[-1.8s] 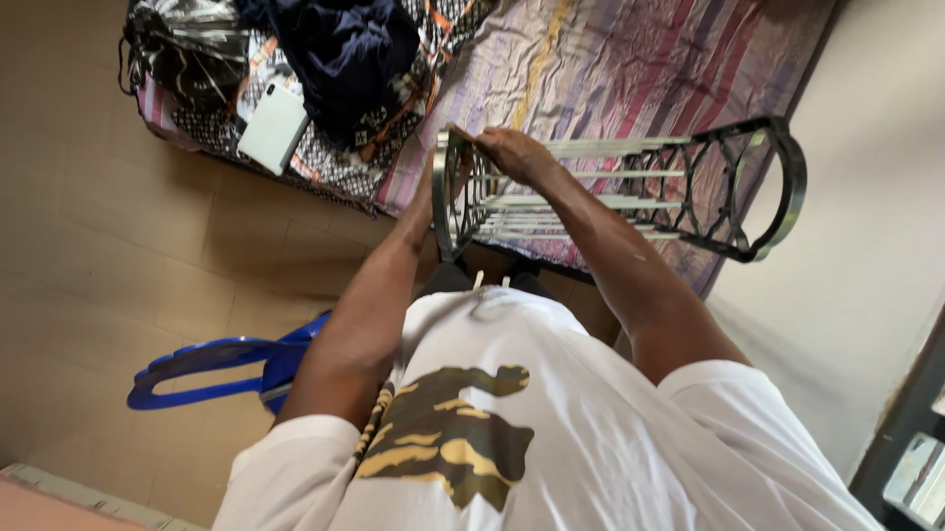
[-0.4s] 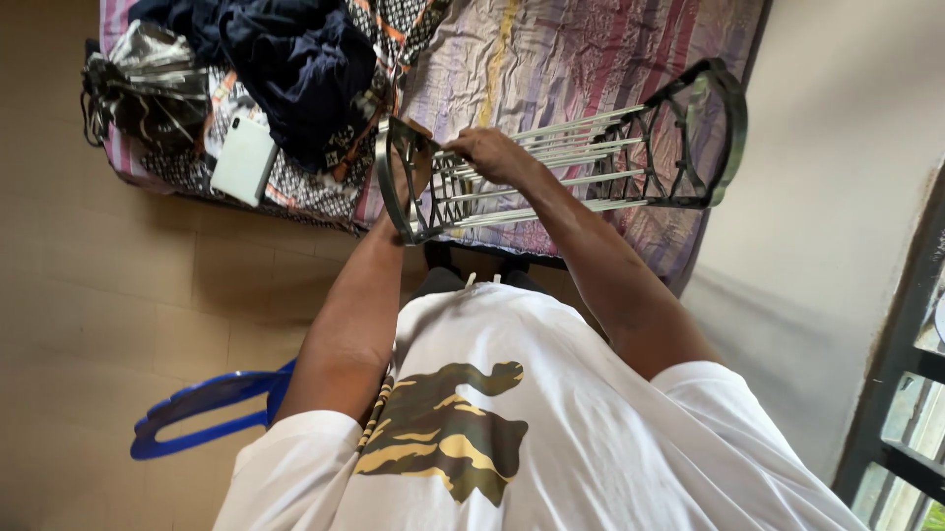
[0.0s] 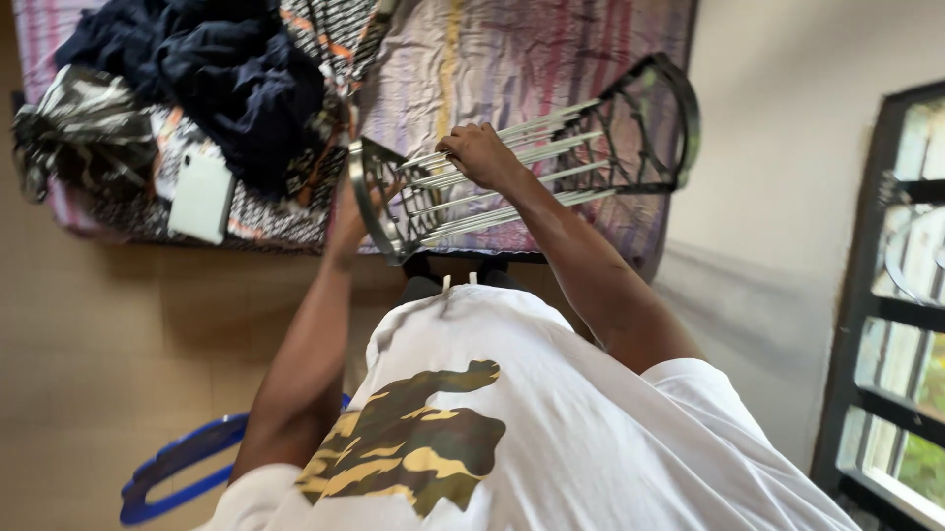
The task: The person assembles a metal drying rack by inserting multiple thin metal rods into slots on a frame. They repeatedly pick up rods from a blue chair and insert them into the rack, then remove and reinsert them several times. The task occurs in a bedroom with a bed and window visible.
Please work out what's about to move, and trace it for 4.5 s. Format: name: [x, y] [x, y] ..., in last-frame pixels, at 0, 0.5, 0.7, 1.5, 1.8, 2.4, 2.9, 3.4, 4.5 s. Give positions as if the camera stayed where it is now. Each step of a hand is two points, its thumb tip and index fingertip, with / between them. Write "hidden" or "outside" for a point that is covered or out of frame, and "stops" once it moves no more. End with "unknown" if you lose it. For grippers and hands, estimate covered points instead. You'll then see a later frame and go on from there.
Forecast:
black-framed metal rack: [517, 174] [499, 171] [498, 172] [488, 181] [492, 183] [496, 180] [506, 174] [520, 181] [520, 181]
thin metal rod: [502, 136] [498, 127] [497, 131] [495, 136] [490, 135] [480, 125] [530, 76] [293, 186] [358, 484]
left hand: [380, 183]/[369, 158] [389, 110]/[390, 92] [556, 116]/[567, 94] [589, 100]/[592, 95] [583, 101]/[586, 98] [572, 88]/[570, 96] outside [83, 141]/[119, 121] [396, 471]/[389, 449]
right hand: [445, 160]/[440, 151] [526, 135]/[526, 111] [562, 122]/[566, 100] [596, 102]/[609, 96] [598, 106]/[603, 98] [595, 107]/[603, 113] [548, 131]/[553, 120] [443, 234]/[429, 234] [440, 445]/[427, 442]

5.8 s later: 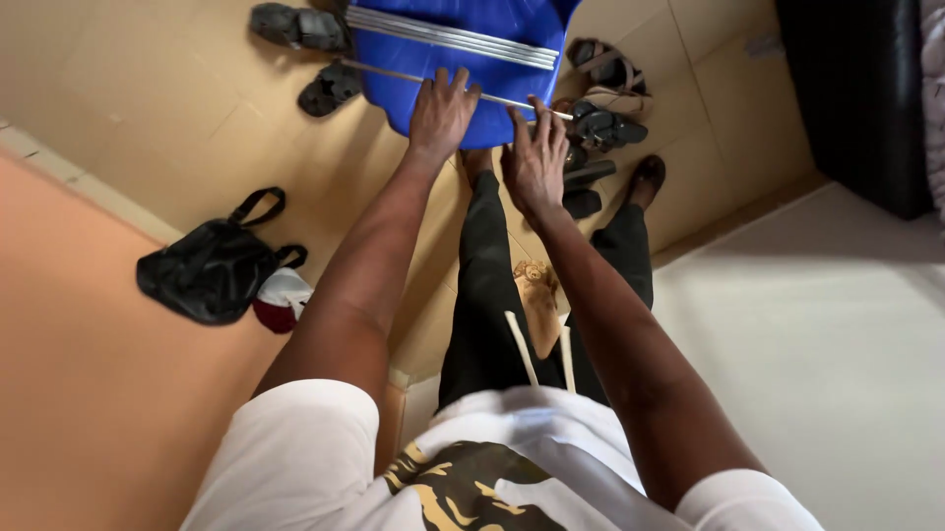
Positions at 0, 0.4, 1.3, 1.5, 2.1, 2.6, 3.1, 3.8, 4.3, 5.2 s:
thin metal rod: [455, 90] [445, 69] hidden hidden hidden hidden hidden hidden hidden hidden
left hand: [467, 98]/[468, 91] [459, 80]/[458, 76] [788, 245]/[804, 210] outside outside unknown
right hand: [510, 147]/[514, 106] [497, 141]/[501, 108] [817, 246]/[859, 208] outside outside outside outside outside outside outside

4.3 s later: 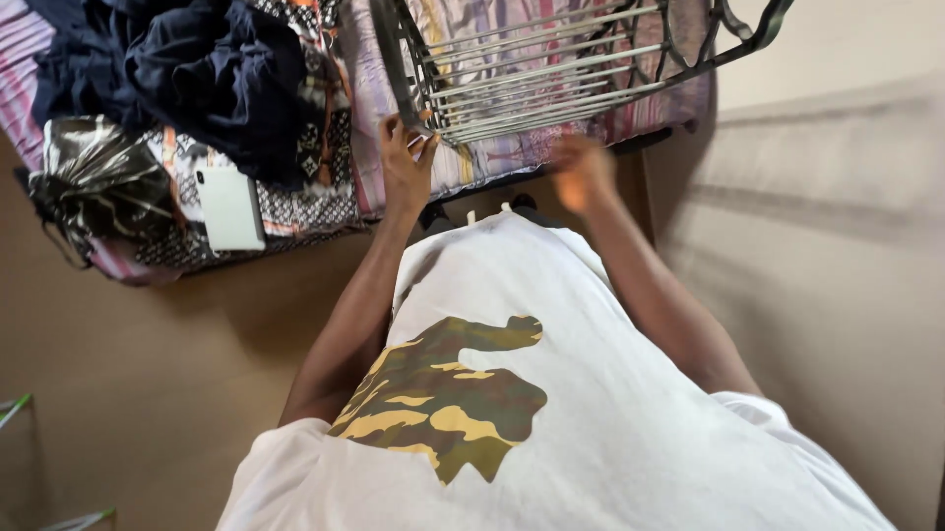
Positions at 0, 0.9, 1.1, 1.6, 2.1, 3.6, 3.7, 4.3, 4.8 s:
black-framed metal rack: [546, 66] [538, 94] [547, 88] [525, 106] [511, 114] [476, 129] [475, 126] [490, 117] [495, 115]
thin metal rod: hidden [579, 123] [572, 127] [553, 148] [544, 158] [551, 157] [550, 156] [560, 150] [571, 150]
left hand: [436, 138]/[424, 112] [482, 177]/[480, 170] [482, 175]/[480, 164] [470, 185]/[474, 164] [464, 192]/[469, 174] [672, 97]/[671, 89] [670, 96]/[669, 90] [665, 101]/[663, 94] [646, 117]/[649, 116]
right hand: [575, 129]/[575, 140] [500, 152]/[484, 160] [502, 146]/[487, 153] [485, 160]/[477, 171] [489, 170]/[479, 179] [684, 94]/[694, 88] [688, 93]/[699, 85] [689, 94]/[701, 83] [695, 90]/[704, 88]

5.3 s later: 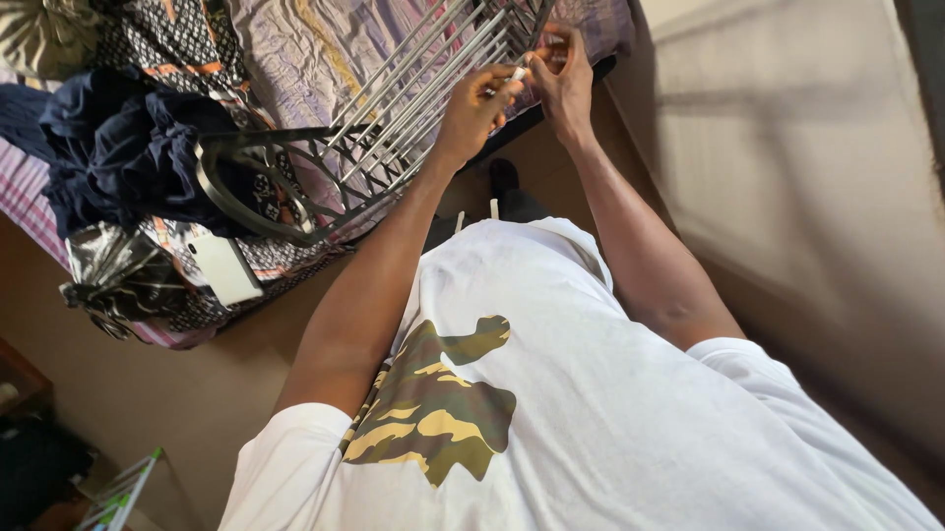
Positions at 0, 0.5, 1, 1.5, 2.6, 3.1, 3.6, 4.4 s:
thin metal rod: [480, 111] [520, 201] [497, 313] [451, 412] hidden hidden hidden hidden
left hand: [517, 90]/[522, 77] [512, 217]/[522, 203] [417, 339]/[427, 343] [412, 385]/[429, 393] [417, 372]/[433, 372] [411, 351]/[425, 341] [341, 206]/[352, 197] [366, 172]/[365, 173]
right hand: [529, 58]/[544, 34] [513, 178]/[511, 178] [473, 321]/[460, 307] [439, 379]/[439, 371] [437, 384]/[433, 376] [437, 335]/[438, 323] [381, 195]/[379, 185] [362, 174]/[360, 179]

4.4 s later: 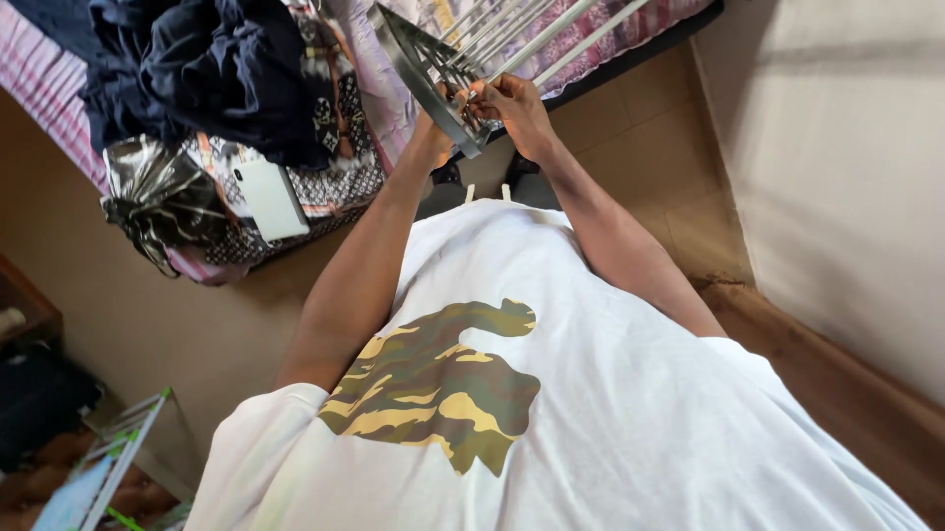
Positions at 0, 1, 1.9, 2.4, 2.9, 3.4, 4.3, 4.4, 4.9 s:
black-framed metal rack: [495, 44] [504, 62] [576, 6] [582, 27] [578, 19] [570, 14] [561, 23] [563, 11] [569, 11]
thin metal rod: [543, 37] [537, 57] [564, 33] [578, 40] [586, 17] [590, 9] outside outside outside
left hand: [465, 93]/[461, 95] [473, 111]/[470, 110] [475, 112]/[479, 113] [473, 124]/[468, 120] [468, 118]/[469, 116] [467, 113]/[464, 109] [460, 100]/[461, 103] [460, 98]/[461, 102] [470, 104]/[466, 106]
right hand: [484, 84]/[477, 91] [487, 96]/[484, 112] [476, 107]/[474, 121] [481, 113]/[477, 122] [484, 102]/[482, 114] [487, 98]/[480, 106] [487, 88]/[478, 94] [488, 85]/[479, 92] [495, 89]/[485, 95]

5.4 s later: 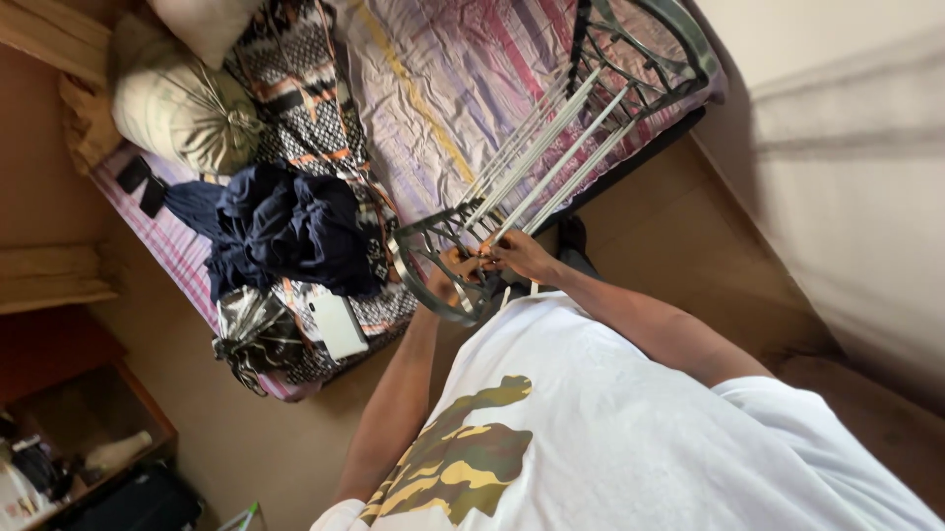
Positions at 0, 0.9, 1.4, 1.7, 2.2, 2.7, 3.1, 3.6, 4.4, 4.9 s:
black-framed metal rack: [546, 165] [547, 192] [555, 178] [553, 174] [542, 160] [527, 155] [536, 156] [532, 156] [525, 138] [525, 149]
thin metal rod: [558, 168] [557, 185] [563, 165] [569, 167] [561, 150] [549, 161] [544, 159] [538, 164] [546, 150] [584, 139]
left hand: [478, 257]/[476, 256] [413, 263]/[425, 260] [413, 234]/[405, 225] [435, 246]/[420, 206] [393, 169]/[382, 141] [586, 195]/[576, 165] [563, 164]/[557, 143] [606, 111]/[603, 93] [599, 95]/[608, 100] [626, 108]/[624, 100]
right hand: [490, 247]/[486, 248] [502, 236]/[499, 241] [501, 217]/[498, 224] [521, 213]/[518, 218] [515, 191]/[516, 183] [521, 214]/[509, 189] [536, 208]/[528, 189] [617, 101]/[608, 93] [624, 81]/[612, 78] [617, 99]/[602, 86]

